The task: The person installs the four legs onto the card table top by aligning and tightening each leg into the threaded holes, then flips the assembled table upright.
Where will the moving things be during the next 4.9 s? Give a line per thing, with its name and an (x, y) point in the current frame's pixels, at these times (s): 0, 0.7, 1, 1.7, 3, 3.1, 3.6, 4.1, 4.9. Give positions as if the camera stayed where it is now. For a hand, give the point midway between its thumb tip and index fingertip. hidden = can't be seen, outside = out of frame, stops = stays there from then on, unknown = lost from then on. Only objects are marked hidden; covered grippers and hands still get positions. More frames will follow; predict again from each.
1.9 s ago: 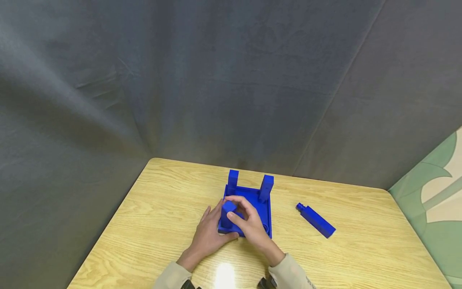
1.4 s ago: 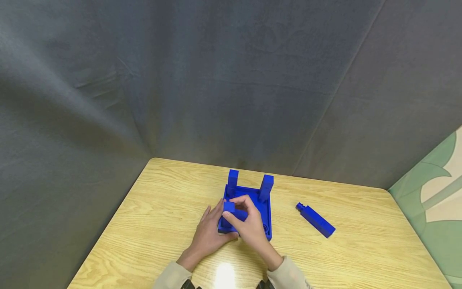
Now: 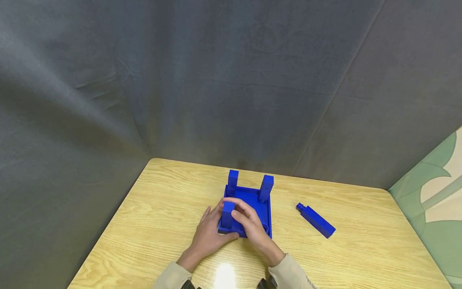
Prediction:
right hand: (233, 205) (234, 204) (244, 197) (303, 190) (342, 214) (340, 216) (334, 223) (330, 229) (333, 225)

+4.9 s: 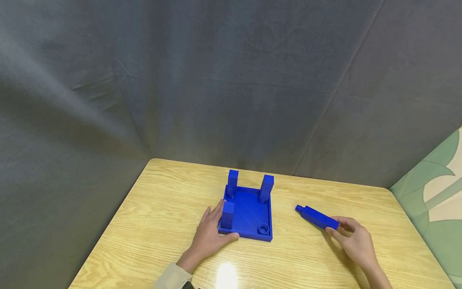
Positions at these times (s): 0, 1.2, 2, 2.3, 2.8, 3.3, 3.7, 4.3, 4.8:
blue table leg: (318, 218) (317, 207) (281, 213) (275, 215) (269, 218) stops
right hand: (334, 225) (326, 200) (288, 206) (282, 208) (275, 211) (273, 213) (272, 214) stops

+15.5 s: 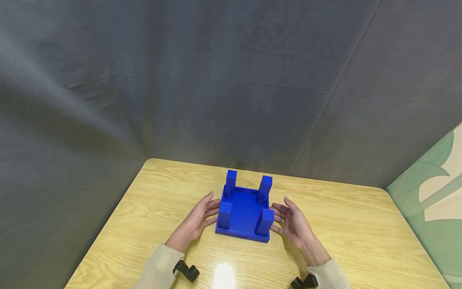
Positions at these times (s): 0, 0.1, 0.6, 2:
blue square table top: (245, 213) (243, 214) (245, 207) (253, 186)
left hand: (222, 197) (221, 196) (222, 190) (223, 183)
right hand: (284, 202) (284, 201) (289, 196) (292, 191)

